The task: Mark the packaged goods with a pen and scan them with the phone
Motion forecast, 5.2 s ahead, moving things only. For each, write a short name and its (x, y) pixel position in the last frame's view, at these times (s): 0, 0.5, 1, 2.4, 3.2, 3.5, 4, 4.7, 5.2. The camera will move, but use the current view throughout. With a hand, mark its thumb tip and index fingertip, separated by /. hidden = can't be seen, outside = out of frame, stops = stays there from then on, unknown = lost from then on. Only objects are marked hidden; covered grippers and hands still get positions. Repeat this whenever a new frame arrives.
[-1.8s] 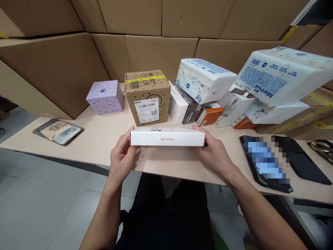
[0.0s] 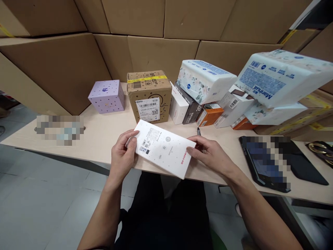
black and clear pen: (199, 137) (201, 145) (207, 139) (197, 141) (194, 143) (194, 143) (210, 142) (196, 144) (196, 144)
left hand: (136, 138)/(137, 133) (141, 145)/(142, 137) (144, 144)/(146, 139) (146, 144)/(148, 139) stops
right hand: (186, 148)/(184, 145) (195, 138)/(197, 134) (210, 132)/(202, 128) (177, 138)/(177, 144) (174, 140)/(176, 146) (173, 141)/(175, 146) (192, 133)/(188, 129) (222, 150)/(229, 134) (245, 165)/(272, 156)

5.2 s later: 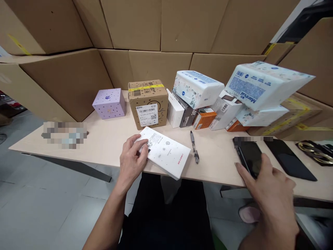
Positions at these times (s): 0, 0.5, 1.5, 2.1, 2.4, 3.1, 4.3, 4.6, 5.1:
flat white box with red logo: (164, 152) (164, 152) (153, 156) (152, 156) (153, 156) (154, 156) (163, 152) (163, 153) (166, 155)
rugged black scanner phone: (252, 160) (227, 158) (167, 154) (168, 153) (169, 153) (169, 154) (237, 159) (240, 160) (240, 160)
left hand: (145, 146)/(148, 141) (146, 146)/(148, 142) (151, 150)/(148, 134) (152, 150)/(150, 133) (152, 149)/(150, 133) (151, 149)/(148, 134) (151, 148)/(152, 142) (151, 148)/(152, 142) (142, 146)/(143, 140)

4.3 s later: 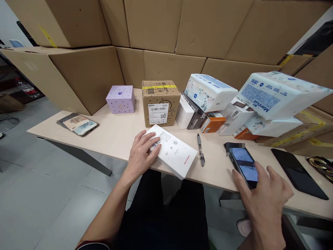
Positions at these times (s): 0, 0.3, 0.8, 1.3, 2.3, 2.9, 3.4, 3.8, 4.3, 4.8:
flat white box with red logo: (171, 151) (171, 151) (174, 153) (171, 147) (172, 84) stops
purple patterned box: (121, 99) (121, 99) (121, 99) (121, 99) (122, 94) (119, 134) (168, 138) (171, 133) stops
left hand: (159, 145)/(160, 139) (159, 145)/(160, 139) (151, 142)/(153, 136) (138, 139)/(138, 128) (136, 100)/(126, 93) (132, 147)/(121, 131) (162, 152)/(155, 127) (153, 136)/(153, 123) (155, 146)/(146, 126) (146, 140)/(146, 128)
right hand: (232, 172)/(253, 161) (190, 177)/(195, 160) (191, 173)/(191, 161) (197, 165)/(199, 150) (183, 111)/(182, 93) (179, 117)/(173, 113) (185, 133)/(182, 130) (190, 132)/(185, 132) (192, 133)/(191, 130) (194, 128)/(191, 131)

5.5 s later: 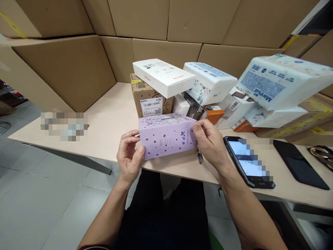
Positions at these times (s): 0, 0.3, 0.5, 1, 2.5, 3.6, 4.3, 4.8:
black and clear pen: (199, 153) (199, 153) (199, 153) (199, 153) (208, 121) (241, 121) (204, 115) (198, 111)
left hand: (142, 146)/(139, 138) (145, 148)/(137, 129) (137, 143)/(137, 128) (140, 142)/(138, 126) (146, 144)/(144, 127) stops
right hand: (193, 124)/(192, 131) (183, 131)/(185, 132) (183, 130)/(185, 133) (183, 132)/(181, 127) (208, 119)/(206, 107) (240, 118)/(228, 113) (190, 112)/(193, 117) (185, 110)/(185, 117)

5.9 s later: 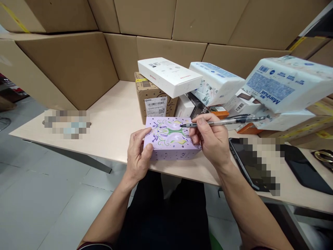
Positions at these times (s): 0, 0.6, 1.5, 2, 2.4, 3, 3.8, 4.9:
black and clear pen: (221, 122) (221, 125) (223, 127) (222, 126) (222, 126) (222, 126) (215, 128) (212, 149)
right hand: (198, 117)/(194, 122) (197, 119)/(195, 122) (198, 122)/(197, 129) (198, 123)/(197, 129) (198, 123)/(195, 128) (197, 122)/(193, 130) (190, 127)/(188, 137) (215, 146)/(205, 136)

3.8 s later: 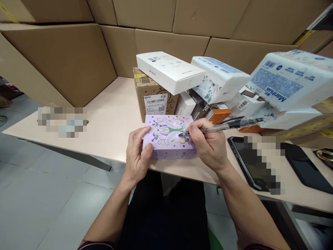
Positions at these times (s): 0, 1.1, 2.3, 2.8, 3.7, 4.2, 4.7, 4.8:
black and clear pen: (220, 127) (213, 148) (206, 148) stops
rugged black scanner phone: (252, 163) (252, 163) (247, 159) (190, 149) (188, 150) (187, 150) (201, 153) (216, 151)
purple patterned box: (171, 136) (172, 137) (172, 137) (162, 136) (160, 135) (160, 135) (167, 137) (170, 137)
left hand: (151, 144)/(151, 128) (151, 144)/(150, 128) (150, 144)/(150, 128) (160, 151)/(166, 143) (163, 154)/(169, 140) (165, 154)/(171, 140) (165, 153)/(169, 139) (165, 153)/(168, 139)
right hand: (191, 126)/(190, 136) (216, 145)/(206, 134) (232, 170)/(262, 154) (184, 164)/(209, 144) (183, 166)/(205, 145) (184, 165)/(205, 144) (192, 165)/(221, 146) (203, 165)/(235, 148)

